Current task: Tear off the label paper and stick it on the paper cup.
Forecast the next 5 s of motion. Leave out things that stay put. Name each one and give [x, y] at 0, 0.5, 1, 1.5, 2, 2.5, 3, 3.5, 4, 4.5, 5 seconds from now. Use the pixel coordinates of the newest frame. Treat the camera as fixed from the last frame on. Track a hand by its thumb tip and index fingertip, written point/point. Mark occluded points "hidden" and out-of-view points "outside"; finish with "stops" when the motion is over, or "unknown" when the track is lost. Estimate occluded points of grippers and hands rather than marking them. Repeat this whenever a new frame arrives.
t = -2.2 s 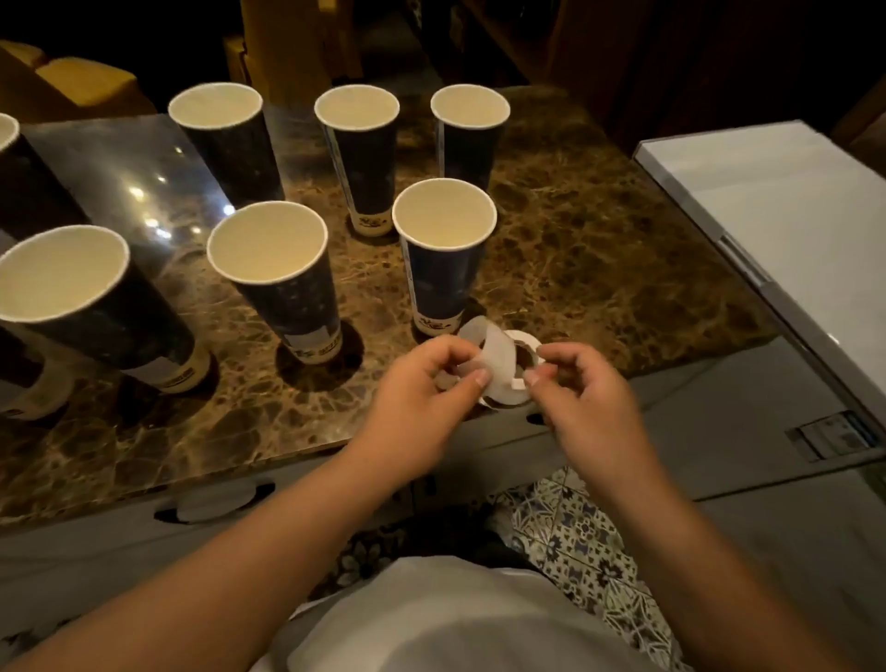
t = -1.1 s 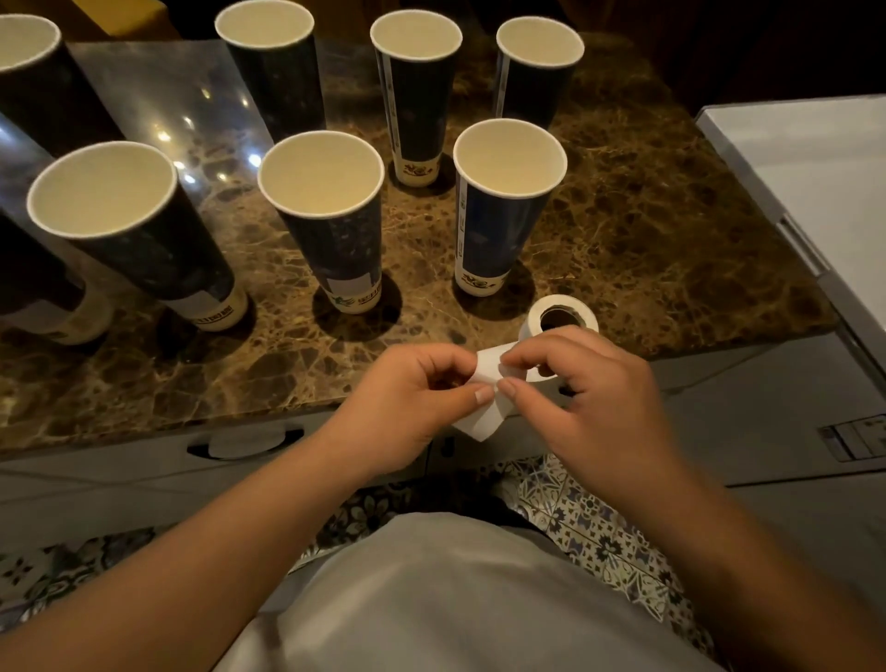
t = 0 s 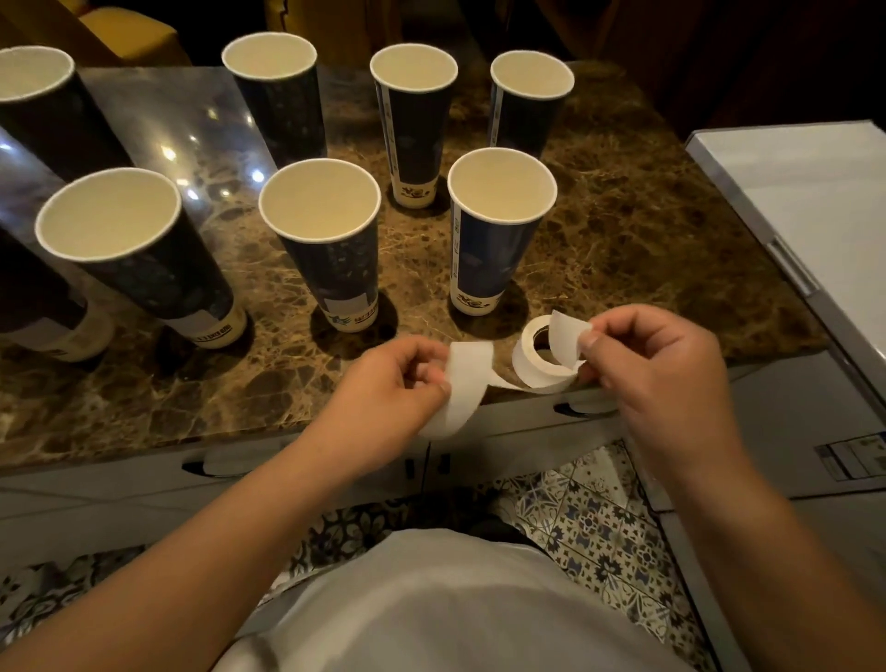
blue paper cup: [491, 234] [491, 234] [491, 234] [494, 228] [515, 206] [500, 269] [502, 264] [532, 167] [499, 225] stops
small white label: [568, 338] [488, 357] [490, 378] [547, 342] [590, 279] [526, 306] [512, 314] [536, 242] [507, 276] stops
left hand: [449, 380]/[459, 351] [469, 360]/[476, 382] [484, 367]/[485, 378] [508, 292]/[441, 217] [532, 239]/[500, 210] [521, 310]/[488, 268] [503, 321]/[494, 270] [528, 239]/[506, 168] [490, 279]/[464, 219] [487, 287]/[443, 239] [534, 325]/[538, 314]
right hand: [578, 332]/[575, 342] [499, 375]/[501, 370] [506, 364]/[501, 361] [561, 335]/[558, 332] [579, 279]/[599, 274] [512, 306]/[531, 304] [516, 311]/[523, 256] [541, 237]/[552, 169] [511, 272]/[511, 222] [518, 281]/[523, 227] [546, 350]/[533, 330]

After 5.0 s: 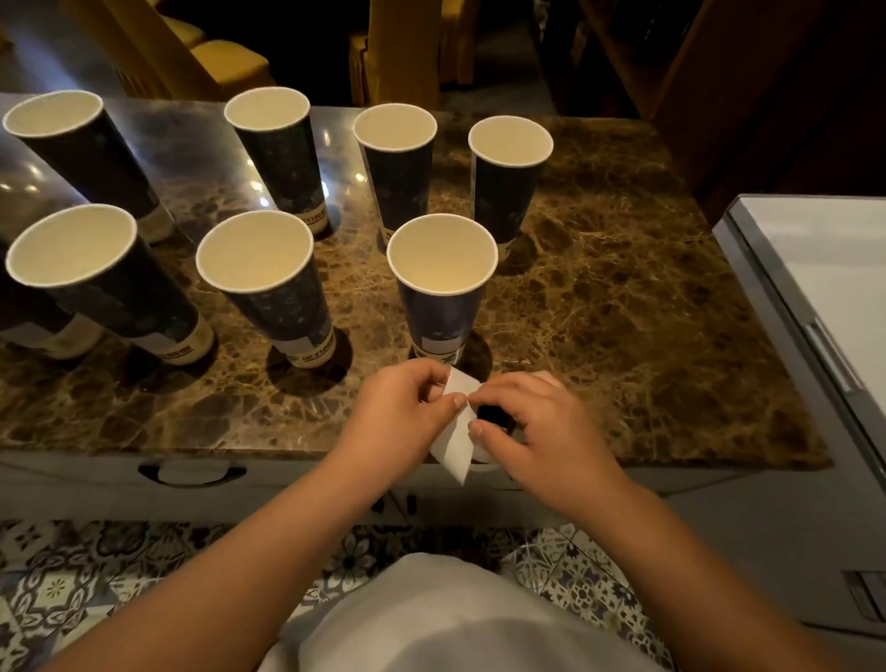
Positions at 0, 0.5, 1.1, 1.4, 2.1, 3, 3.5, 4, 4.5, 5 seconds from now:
white label roll with backing strip: [485, 427] [491, 407] [488, 409] [487, 410] [486, 408] [486, 422] [496, 414] stops
small white label: hidden hidden hidden hidden [449, 444] [491, 384] [456, 413] [464, 398] [574, 196] [606, 209]
left hand: [463, 393]/[470, 383] [447, 460]/[462, 415] [427, 453]/[437, 448] [436, 456]/[448, 448] [438, 465]/[471, 456] [415, 399]/[406, 378] [442, 415]/[445, 432] [452, 394]/[454, 408] [555, 90]/[528, 36] [526, 174]/[523, 87]
right hand: [471, 422]/[465, 398] [477, 418]/[485, 378] [467, 449]/[460, 417] [461, 444]/[459, 431] [451, 456]/[451, 453] [509, 388]/[503, 394] [467, 436]/[480, 417] [471, 395]/[476, 396] [586, 193]/[588, 200] [618, 208]/[619, 210]

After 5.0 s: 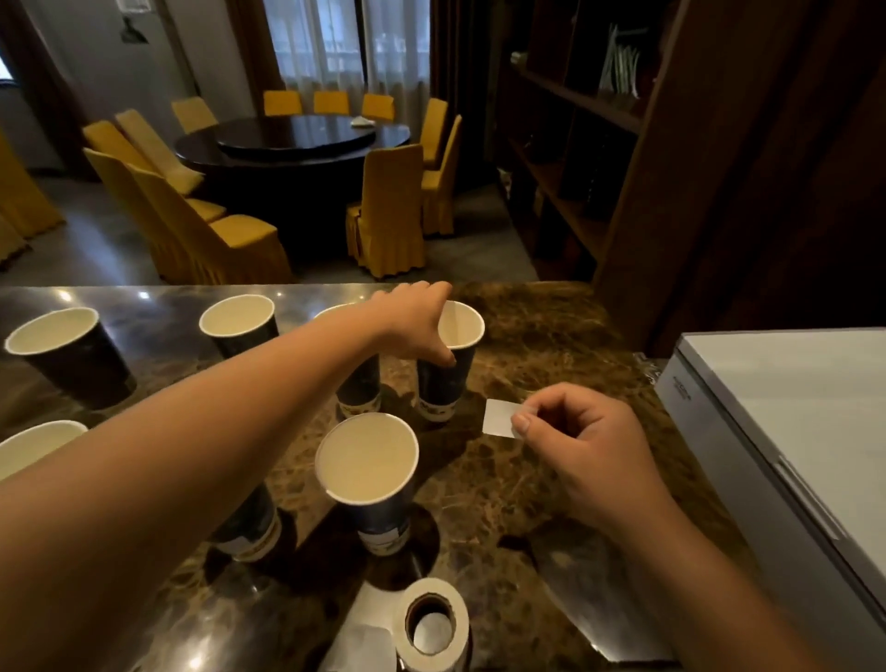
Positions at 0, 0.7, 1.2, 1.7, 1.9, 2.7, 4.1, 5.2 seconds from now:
blue paper cup: [446, 360] [408, 283] [340, 259] [342, 281] [343, 283] [414, 293] [473, 359] [453, 380]
small white label: [503, 418] [489, 231] [404, 264] [392, 308] [393, 314] [423, 349] [468, 393] [448, 414]
left hand: [456, 362]/[451, 290] [390, 182]/[427, 223] [338, 275]/[316, 209] [361, 336]/[330, 247] [372, 337]/[324, 237] [407, 331]/[404, 244] [470, 354]/[456, 286] outside/[400, 604]
right hand: [514, 416]/[512, 421] [463, 262]/[472, 239] [388, 270]/[385, 269] [354, 312]/[360, 304] [355, 319]/[364, 309] [420, 330]/[441, 262] [477, 393]/[492, 342] outside/[423, 641]

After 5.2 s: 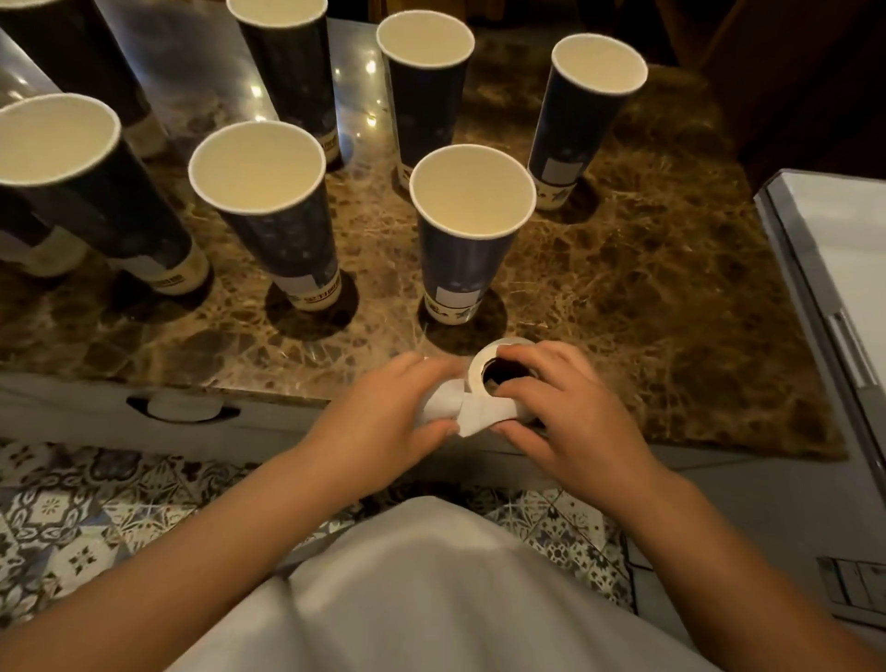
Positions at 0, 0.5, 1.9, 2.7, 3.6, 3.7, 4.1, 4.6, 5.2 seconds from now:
white label roll with backing strip: [504, 377] [505, 369] [506, 367] [504, 371] [499, 382] [460, 374] stops
small white label: hidden hidden hidden [474, 389] [523, 353] [480, 348] [393, 385] [199, 386] outside
left hand: [461, 425]/[480, 359] [422, 370]/[438, 340] [460, 416]/[467, 412] [478, 394]/[499, 401] [442, 341]/[433, 339] [462, 337]/[462, 389] [387, 375]/[382, 395] [188, 379]/[178, 402] outside
right hand: [495, 428]/[496, 395] [503, 402]/[502, 389] [553, 349]/[551, 352] [479, 392]/[481, 398] [541, 344]/[531, 352] [514, 352]/[512, 366] [417, 384]/[425, 372] [212, 381]/[202, 367] outside

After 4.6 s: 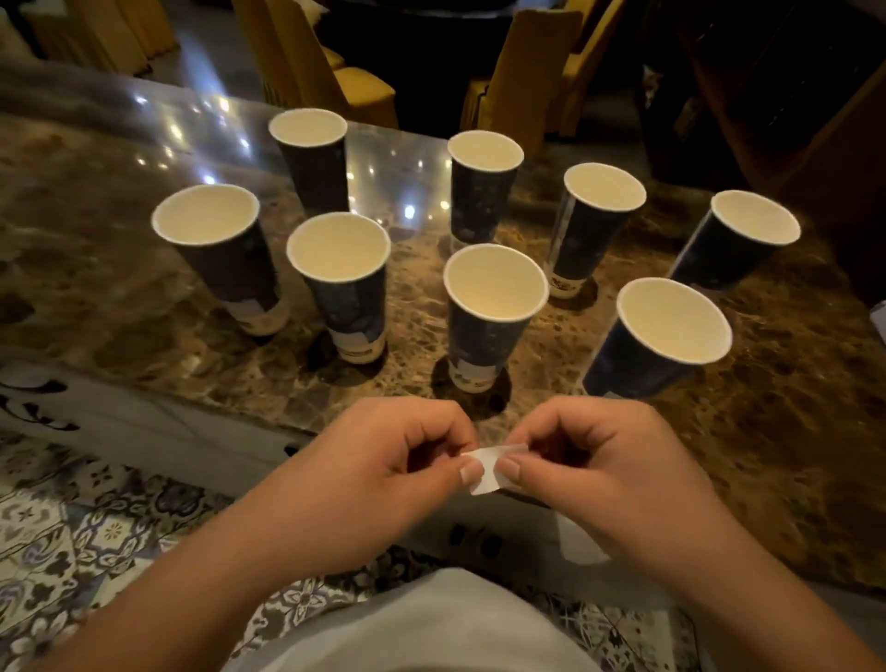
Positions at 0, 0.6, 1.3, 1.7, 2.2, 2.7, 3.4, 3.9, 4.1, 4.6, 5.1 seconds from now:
purple paper cup: [314, 159] [314, 159] [316, 146] outside [421, 138] [412, 126] [359, 123] [363, 30] [358, 10] [319, 66] [328, 174]
small white label: [493, 467] [380, 340] [396, 339] [424, 11] [515, 119] [486, 186] [417, 200] [384, 167] [377, 129] [340, 137] [342, 218]
left hand: [487, 460]/[478, 479] [223, 91]/[228, 71] [316, 135]/[296, 41] outside [403, 59]/[453, 112] [410, 217]/[424, 114] [347, 200]/[370, 110] [325, 80]/outside outside [295, 57]/outside [312, 170]/[311, 127]
right hand: [497, 463]/[497, 451] [336, 327]/[318, 318] [334, 308]/[317, 273] outside [471, 88]/[458, 84] [442, 140]/[449, 143] [336, 150]/[445, 84] [356, 116]/outside [354, 88]/outside [304, 62]/outside [325, 172]/[345, 117]

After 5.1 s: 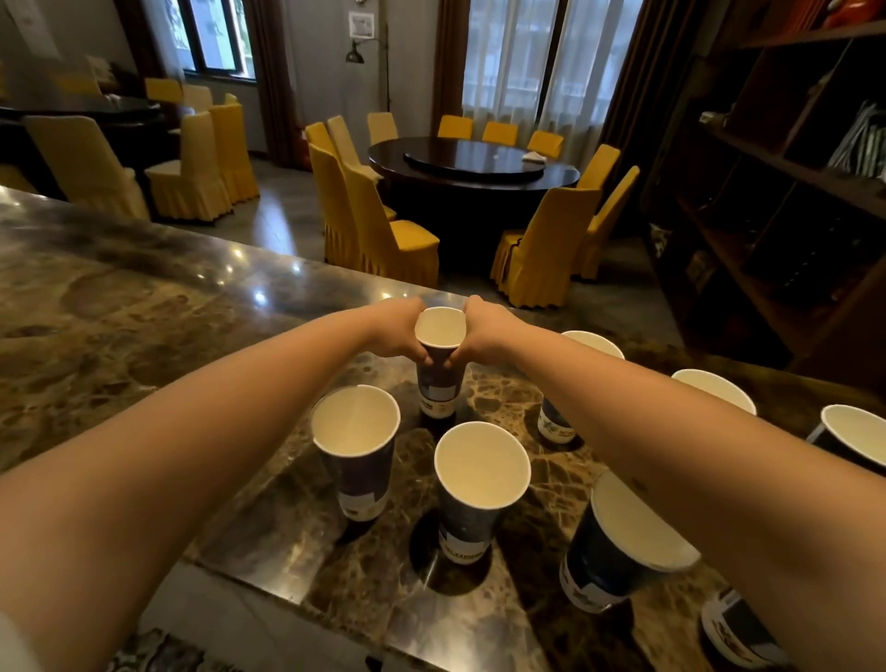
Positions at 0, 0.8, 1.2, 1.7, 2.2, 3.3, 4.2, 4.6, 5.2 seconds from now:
left hand: [430, 362]/[429, 322] [547, 374]/[531, 288] outside outside outside outside outside outside outside
right hand: [444, 365]/[460, 315] [556, 448]/[557, 341] outside outside outside outside outside outside outside

